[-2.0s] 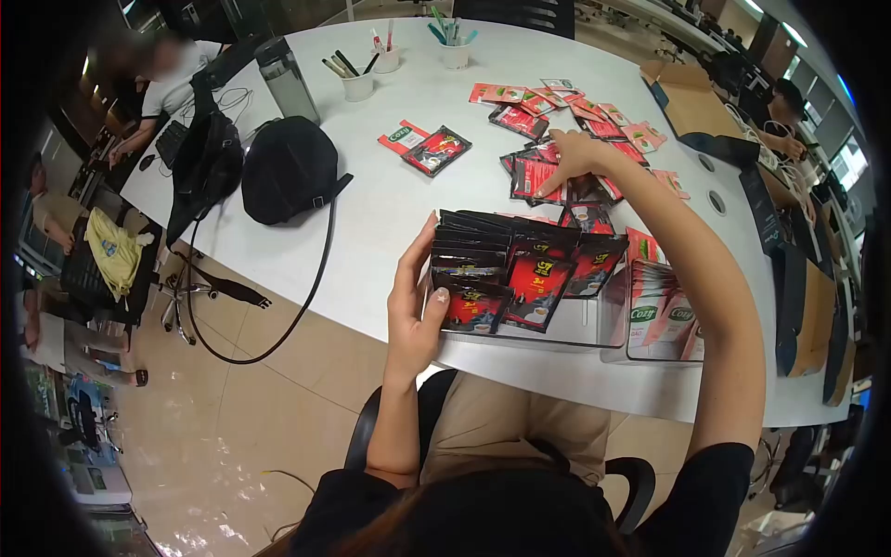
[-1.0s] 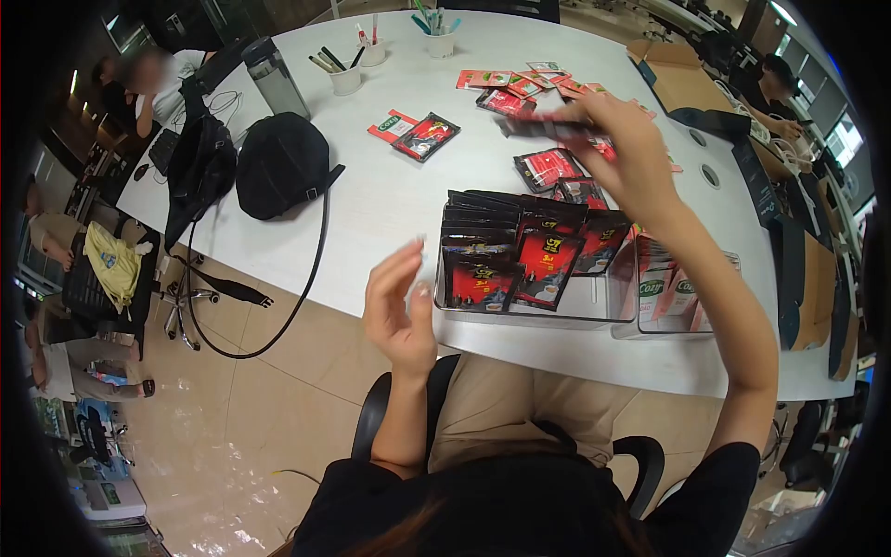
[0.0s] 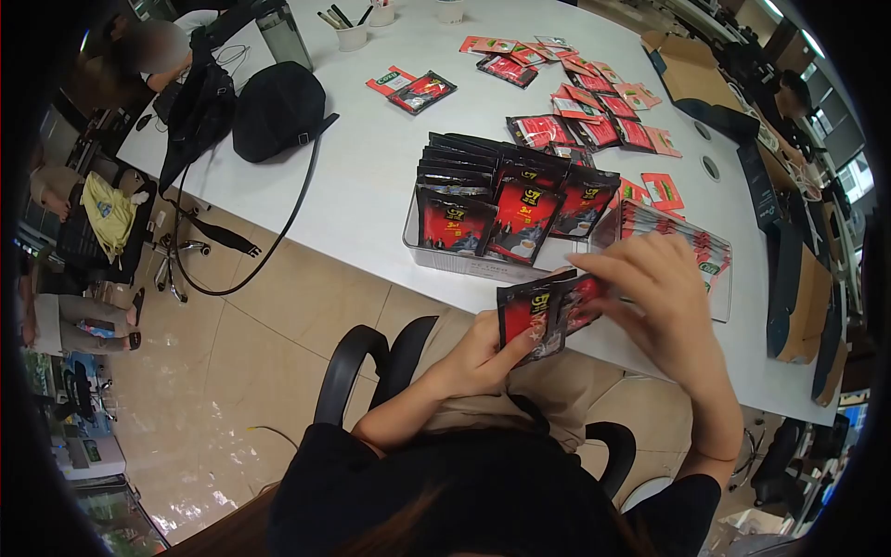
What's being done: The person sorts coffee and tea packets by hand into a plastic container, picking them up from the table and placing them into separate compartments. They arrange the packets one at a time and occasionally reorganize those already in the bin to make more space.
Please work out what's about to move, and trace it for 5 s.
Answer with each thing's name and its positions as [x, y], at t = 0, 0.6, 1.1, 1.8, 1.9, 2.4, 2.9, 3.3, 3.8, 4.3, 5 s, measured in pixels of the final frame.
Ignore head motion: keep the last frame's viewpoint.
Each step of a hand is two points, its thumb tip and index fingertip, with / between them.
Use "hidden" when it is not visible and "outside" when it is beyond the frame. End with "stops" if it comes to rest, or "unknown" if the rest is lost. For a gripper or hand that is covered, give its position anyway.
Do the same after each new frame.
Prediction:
bunch of red and black coffee packets: [533, 317] [336, 262] [346, 224] [360, 257] [380, 271] [358, 263] [386, 217] [372, 251] [529, 290] [528, 232] [517, 222]
red and black coffee packet: [581, 301] [520, 225] [514, 215] [518, 209] [518, 209] [518, 209] hidden hidden hidden hidden hidden
red and black coffee packet: hidden [358, 218] [370, 183] [394, 217] [438, 235] [562, 223] [522, 223] [525, 222] [523, 223] hidden hidden
left hand: [533, 328]/[552, 306] [314, 274]/[332, 241] [322, 231]/[342, 211] [334, 260]/[346, 238] [361, 276]/[359, 245] [332, 270]/[347, 230] [360, 211]/[375, 171] [357, 260]/[365, 225] [504, 291]/[500, 269] [446, 224]/[412, 176] [453, 226]/[408, 161]
right hand: [609, 309]/[591, 261] [537, 241]/[533, 182] [526, 238]/[513, 128] [513, 219]/[513, 140] [516, 237]/[514, 187] [603, 225]/[611, 204] [521, 244]/[524, 134] [521, 236]/[529, 134] [565, 290]/[563, 264] [537, 245]/[548, 183] [530, 243]/[526, 131]

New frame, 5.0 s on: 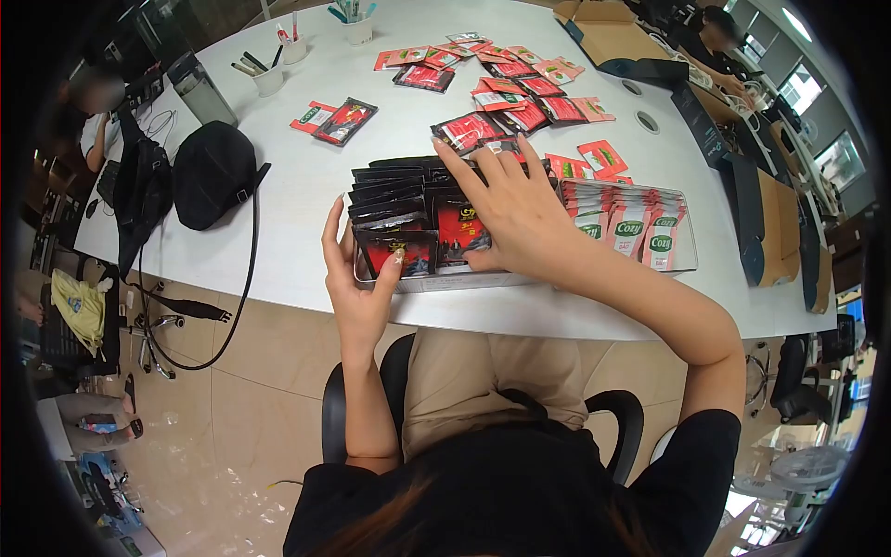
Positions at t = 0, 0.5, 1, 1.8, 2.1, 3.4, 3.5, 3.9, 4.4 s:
bunch of pink Cozy tea packets: [601, 157] [601, 157] [606, 154] [577, 166] [564, 169] [666, 254] [640, 272] [598, 271] [557, 269]
left hand: [397, 251]/[340, 199] [413, 257]/[346, 199] [398, 253]/[347, 203] [391, 256]/[344, 211] [393, 254]/[343, 211] [590, 307]/[573, 238] [619, 305]/[608, 246] [587, 283]/[585, 261] [562, 285]/[551, 256]
right hand: [478, 247]/[446, 141] [479, 250]/[472, 150] [626, 155]/[614, 142] [590, 178]/[585, 155] [573, 183]/[570, 157] [668, 258]/[664, 239] [642, 275]/[641, 253] [619, 275]/[626, 229] [639, 272]/[646, 245]

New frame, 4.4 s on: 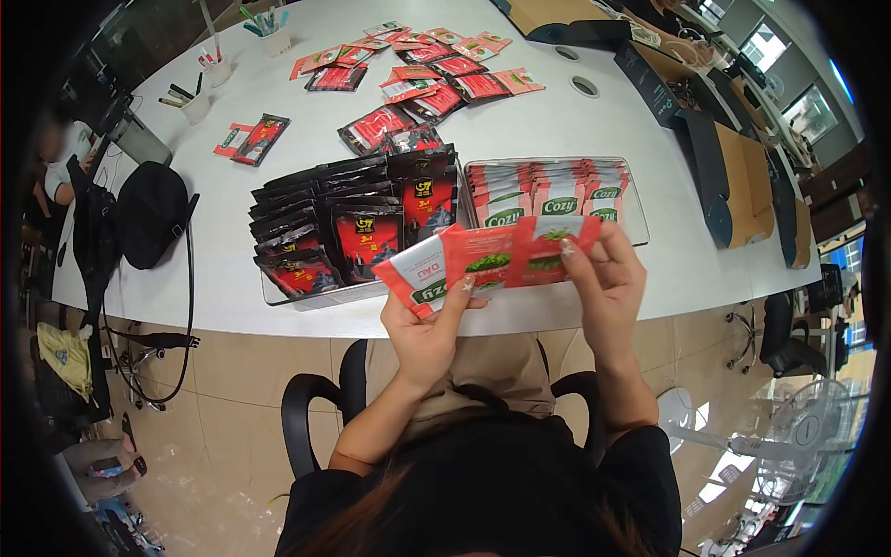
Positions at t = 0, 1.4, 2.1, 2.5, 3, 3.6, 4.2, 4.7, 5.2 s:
bunch of pink Cozy tea packets: [459, 266] [422, 281] [444, 280] [442, 277] [448, 283] [442, 279] [457, 279] [451, 269] [489, 279]
pink Cozy tea packet: [554, 249] [617, 191] [503, 221] stops
pink Cozy tea packet: [483, 256] [471, 274] [495, 270] [496, 271] [500, 275] [512, 285] [584, 224] [557, 218] [554, 212]
left hand: [463, 284]/[448, 254] [439, 293]/[425, 266] [458, 293]/[449, 264] [460, 293]/[449, 263] [466, 295]/[451, 265] [472, 306]/[458, 266] [468, 288]/[483, 263] [465, 280]/[472, 250] [492, 299]/[482, 273]
right hand: [555, 259]/[563, 226] [617, 215]/[633, 195] [520, 237]/[476, 177] [509, 228]/[468, 143] [520, 240]/[513, 191] [531, 312]/[514, 287] [599, 233]/[611, 206] [565, 232]/[550, 167] [563, 226]/[543, 161]

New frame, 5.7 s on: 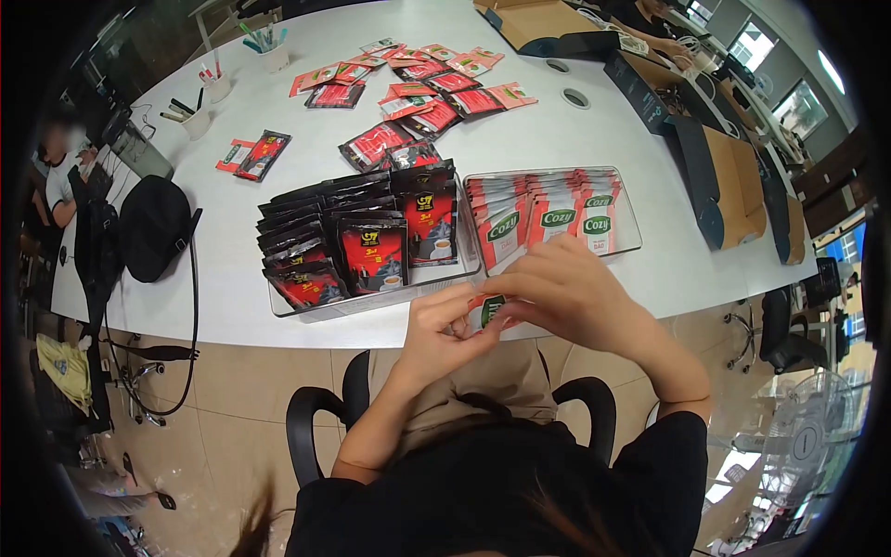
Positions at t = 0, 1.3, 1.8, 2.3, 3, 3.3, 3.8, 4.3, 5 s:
bunch of pink Cozy tea packets: [489, 311] [596, 229] [596, 218] [597, 223] [598, 228] [598, 218] [590, 226] stops
left hand: [498, 321]/[498, 298] [506, 309]/[507, 271] stops
right hand: [515, 313]/[493, 288] [598, 242]/[572, 140] [597, 228]/[574, 146] [557, 249]/[530, 151] [600, 243]/[573, 149] [605, 232]/[580, 142] [531, 280]/[521, 260] [538, 209]/[529, 194] [464, 114]/[429, 86]

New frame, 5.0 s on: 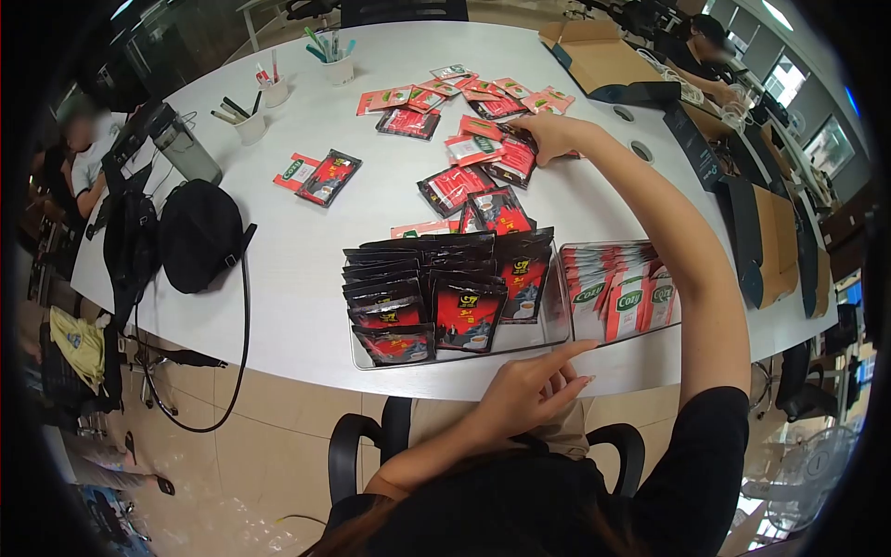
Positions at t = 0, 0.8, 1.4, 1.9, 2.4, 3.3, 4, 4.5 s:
bunch of red and black coffee packets: [518, 146] [492, 165] [495, 158] [492, 148] [504, 116] [542, 396] [298, 360] [308, 328]
red and black coffee packet: hidden hidden hidden hidden hidden [583, 353] [472, 318] [465, 317]
left hand: [580, 383]/[592, 342] [579, 383]/[591, 341] [578, 385]/[590, 341] [579, 383]/[590, 341] [579, 384]/[592, 341] [523, 398]/[558, 368] [293, 393]/[301, 345] [305, 354]/[314, 327]
right hand: [542, 162]/[507, 126] [514, 175]/[482, 144] [525, 179]/[484, 148] [501, 172]/[484, 150] [514, 118]/[497, 100] [604, 342]/[583, 312] [501, 323]/[493, 301] [472, 335]/[434, 226]

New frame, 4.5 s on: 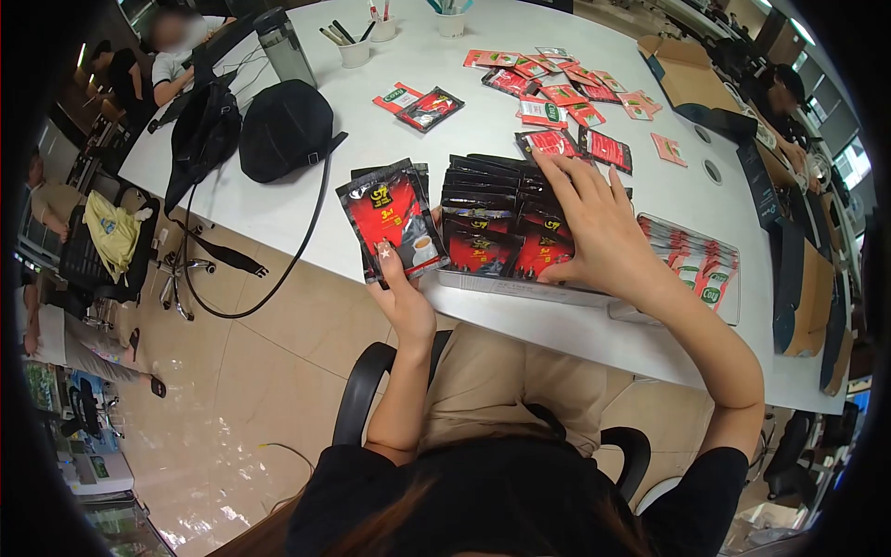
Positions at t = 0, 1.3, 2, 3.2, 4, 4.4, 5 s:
bunch of red and black coffee packets: [391, 223] [511, 307] [515, 302] [561, 300] [599, 247] [595, 240] [606, 257]
red and black coffee packet: hidden [624, 274] [603, 244] [585, 231] hidden hidden hidden
left hand: [382, 245]/[396, 225] [487, 336]/[508, 291] [494, 319]/[515, 292] [537, 326]/[542, 284] [490, 268]/[434, 186] [488, 265]/[445, 190] outside
right hand: [547, 270]/[545, 154] [633, 280]/[650, 255] [618, 251]/[620, 195] [578, 307]/[589, 278] [602, 249]/[607, 163] [596, 264]/[594, 173] [621, 248]/[627, 187]

